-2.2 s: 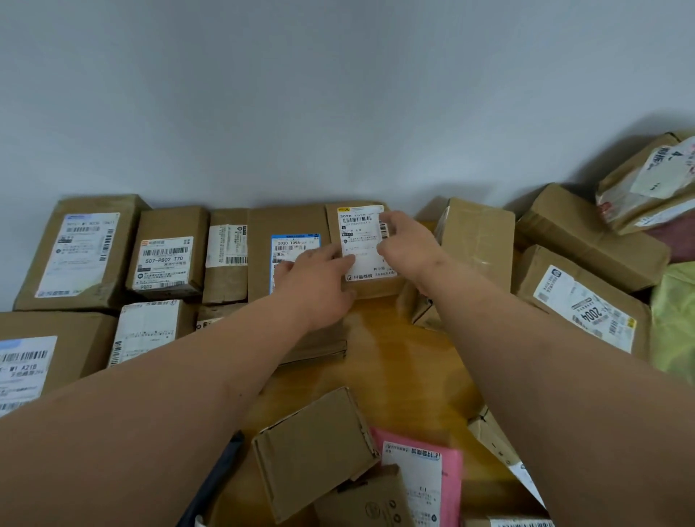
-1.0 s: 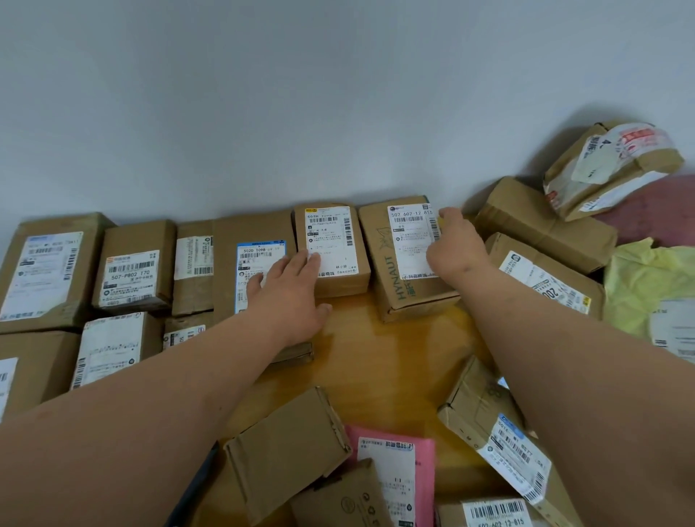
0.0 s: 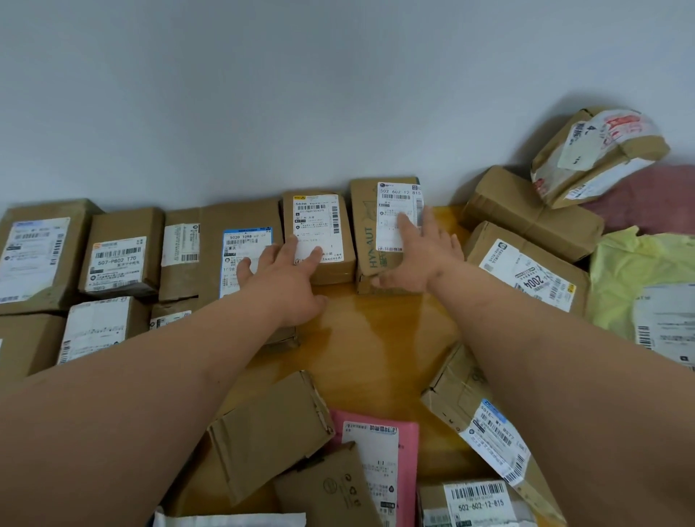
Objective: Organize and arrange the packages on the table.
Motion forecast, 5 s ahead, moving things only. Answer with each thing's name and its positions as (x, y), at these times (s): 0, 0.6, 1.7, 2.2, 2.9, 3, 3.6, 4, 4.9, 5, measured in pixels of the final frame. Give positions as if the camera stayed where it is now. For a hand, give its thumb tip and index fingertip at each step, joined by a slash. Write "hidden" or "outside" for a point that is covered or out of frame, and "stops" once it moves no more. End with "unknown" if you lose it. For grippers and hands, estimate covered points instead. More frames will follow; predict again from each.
small taped box with white label: (270, 432) (270, 432) (287, 417) (303, 362) (363, 346) (361, 350) (342, 319) (332, 322) (332, 315) (324, 303)
left hand: (327, 294)/(320, 242) (346, 314)/(338, 262) (297, 474)/(270, 361) (300, 344)/(296, 322) (328, 307)/(322, 326) (326, 296)/(312, 329) (299, 314)/(332, 376) (309, 338)/(314, 345) (365, 293)/(352, 270) (381, 299)/(368, 276)
right hand: (368, 280)/(403, 208) (468, 292)/(478, 265) (297, 409)/(303, 385) (329, 301)/(321, 329) (358, 309)/(345, 333) (378, 292)/(345, 337) (378, 313)/(376, 330) (359, 334)/(357, 316) (488, 274)/(496, 252) (502, 284)/(529, 257)

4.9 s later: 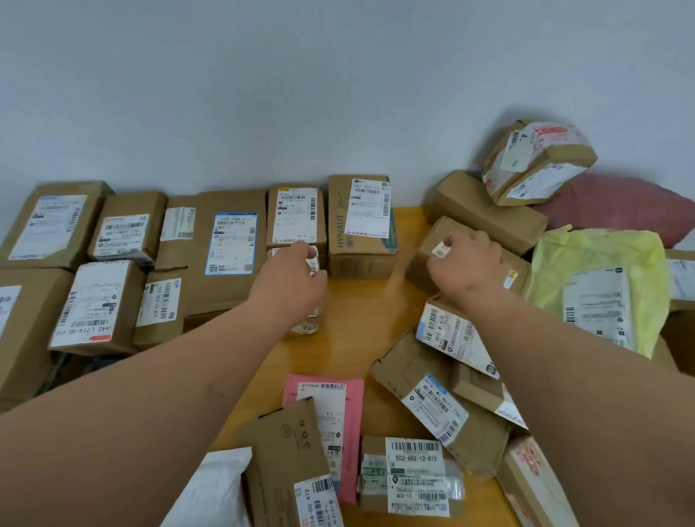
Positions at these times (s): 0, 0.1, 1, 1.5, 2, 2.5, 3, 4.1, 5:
small taped box with white label: (299, 291) (296, 280) (328, 288) stops
crumpled box with red-and-white tape: (538, 162) (538, 162) (538, 162) (542, 159) (541, 151) (544, 152) (539, 153) (440, 177) (417, 188)
long box with split label: (488, 212) (488, 212) (488, 212) (488, 212) (488, 212) (488, 212) (488, 212) (495, 219) (505, 208)
box with 2004 label: (467, 261) (460, 259) (444, 258) (466, 265) stops
left hand: (321, 266)/(313, 249) (335, 273)/(328, 255) (387, 268)/(385, 259) (461, 217)/(435, 174) (532, 181)/(506, 140) (520, 172)/(497, 131) (535, 177)/(494, 130) (431, 170)/(395, 174) (421, 178)/(371, 183)
right hand: (433, 258)/(445, 242) (448, 269)/(476, 249) (469, 261)/(490, 260) (533, 171)/(584, 160) (527, 184)/(551, 152) (529, 171)/(523, 154) (573, 144)/(578, 159) (500, 217)/(509, 193) (485, 237)/(490, 218)

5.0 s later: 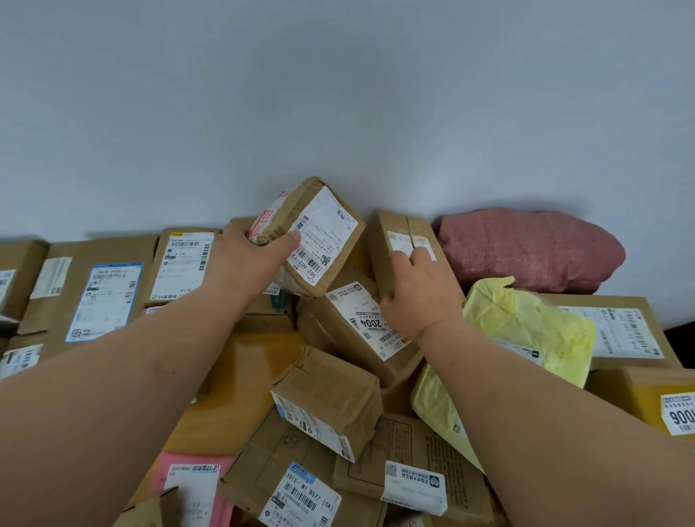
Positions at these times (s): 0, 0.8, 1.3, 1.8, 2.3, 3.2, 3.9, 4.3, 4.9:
small taped box with white label: (167, 373) (167, 373) (167, 373) (167, 373) (167, 373) (167, 373) (148, 370) (158, 363) (165, 351)
crumpled box with red-and-white tape: (308, 236) (291, 219) (279, 220) (235, 194) (231, 212) (289, 243) (239, 375) (234, 372) (242, 366)
box with 2004 label: (358, 324) (344, 327) (345, 327) (335, 306) (330, 265) (329, 281) stops
small worn box with blue-marked label: (326, 402) (326, 402) (326, 402) (326, 402) (326, 402) (326, 402) (326, 402) (326, 402) (353, 369)
left hand: (300, 231)/(260, 231) (285, 219)/(240, 221) (266, 221)/(230, 224) (208, 203)/(193, 223) (207, 218)/(185, 235) (263, 246)/(251, 247) (124, 321)/(129, 320) (153, 389)/(144, 342) (238, 410)/(250, 363)
right hand: (387, 288)/(395, 264) (316, 307)/(349, 289) (308, 334)/(340, 279) (303, 272)/(338, 255) (294, 311)/(321, 246) (292, 216)/(310, 226) (225, 358)/(252, 347) (258, 352)/(263, 358) (326, 397)/(354, 337)

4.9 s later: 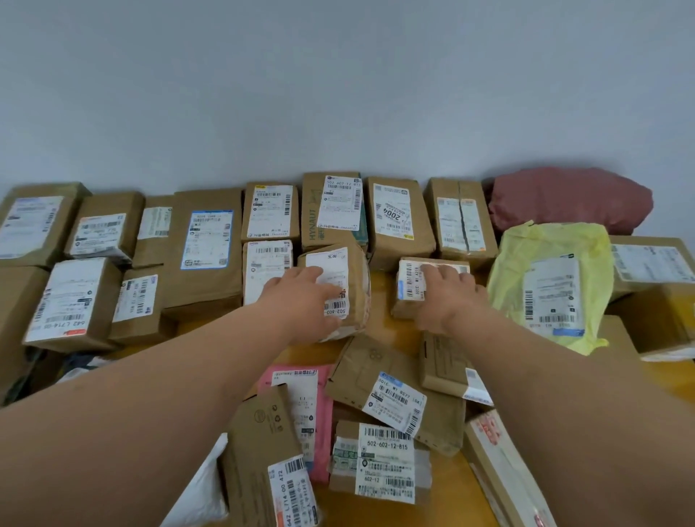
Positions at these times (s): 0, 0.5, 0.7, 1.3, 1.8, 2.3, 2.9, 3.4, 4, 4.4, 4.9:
small worn box with blue-marked label: (431, 287) (409, 286) (402, 291) (392, 289) stops
flat brown box with printed text: (456, 369) (456, 369) (456, 369) (456, 369) (458, 370) (444, 319) (446, 322) (455, 282) stops
yellow plastic mailer: (551, 286) (551, 286) (551, 286) (551, 286) (551, 286) (551, 286) (530, 288) (557, 277) (484, 337) (492, 373) (500, 339)
left hand: (342, 315)/(342, 284) (363, 325)/(370, 277) (364, 325)/(371, 277) (377, 314)/(381, 273) (400, 322)/(404, 284) (420, 317)/(416, 271) (471, 326)/(462, 285) (499, 308)/(471, 278) (489, 329)/(445, 316) (520, 322)/(481, 282) (569, 297)/(524, 276)
right hand: (407, 312)/(425, 267) (396, 302)/(417, 254) (380, 293)/(419, 258) (427, 308)/(441, 295) (462, 406)/(437, 328) (466, 273)/(477, 261) (554, 289)/(598, 245) (588, 272)/(622, 247) (594, 329)/(584, 315) outside (640, 271)/(627, 248)

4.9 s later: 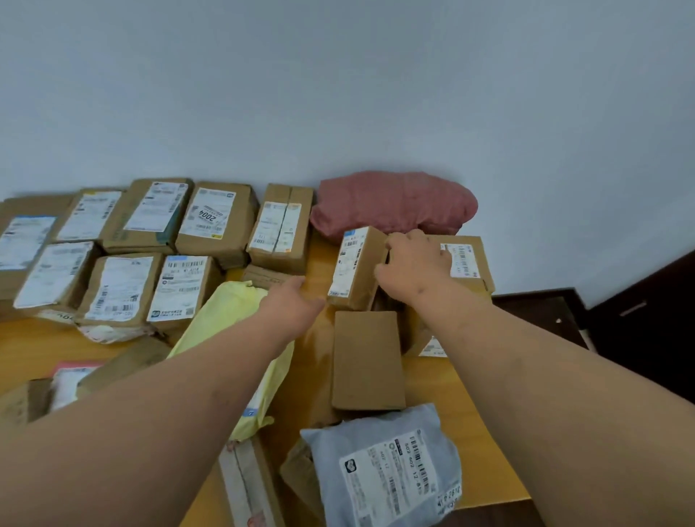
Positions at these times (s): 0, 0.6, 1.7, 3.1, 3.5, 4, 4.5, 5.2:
narrow box with blue-marked label: (356, 267) (354, 270) (374, 276) (382, 265) (382, 265) (382, 265) (382, 265) (398, 273)
yellow-taped box with 1006 sticker: (434, 331) (434, 331) (444, 321) (477, 334) stops
larger brown box with white label: (454, 264) (454, 264) (454, 264) (462, 271) (472, 268) (477, 269) (467, 265) (456, 266)
left hand: (323, 292)/(301, 273) (336, 275)/(331, 272) (392, 305)/(376, 283) (418, 292)/(415, 269) (439, 287)/(426, 251) (434, 308)/(423, 292) (430, 330)/(413, 333) (391, 294)/(382, 267)
right hand: (381, 265)/(386, 244) (361, 277)/(363, 261) (437, 343)/(419, 266) (471, 282)/(489, 268) (465, 294)/(500, 257) (462, 281)/(511, 263) (446, 268)/(498, 260) (454, 274)/(482, 259)

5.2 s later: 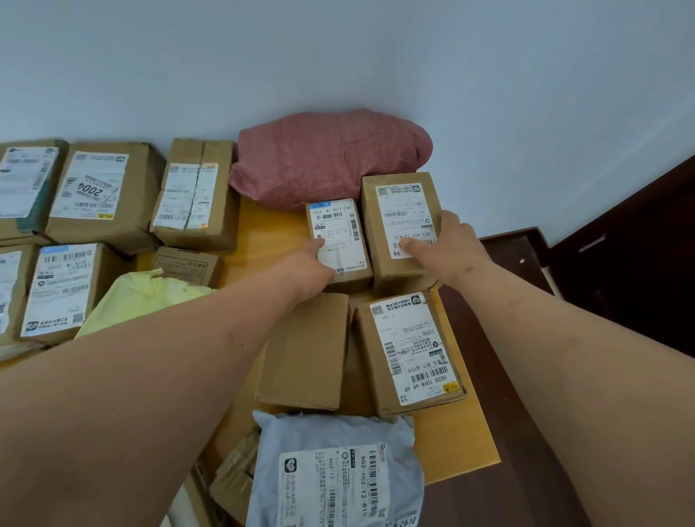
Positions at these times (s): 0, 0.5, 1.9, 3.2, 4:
yellow plastic mailer: (136, 315) (136, 315) (136, 315) (139, 372) (143, 371)
yellow-taped box with 1006 sticker: (409, 351) (420, 370) (445, 315) stops
plain brown box with label on one face: (305, 351) (305, 355) (325, 369) (345, 356) (345, 356)
grey plastic mailer: (337, 473) (337, 473) (337, 473) (337, 473) (299, 462)
left hand: (331, 268)/(321, 236) (317, 316)/(268, 279) (296, 332)/(296, 335) (176, 315)/(166, 289) (166, 321)/(166, 310)
right hand: (403, 238)/(437, 216) (395, 301)/(432, 293) (310, 319)/(312, 300) (256, 458)/(260, 377) (273, 357)/(252, 373)

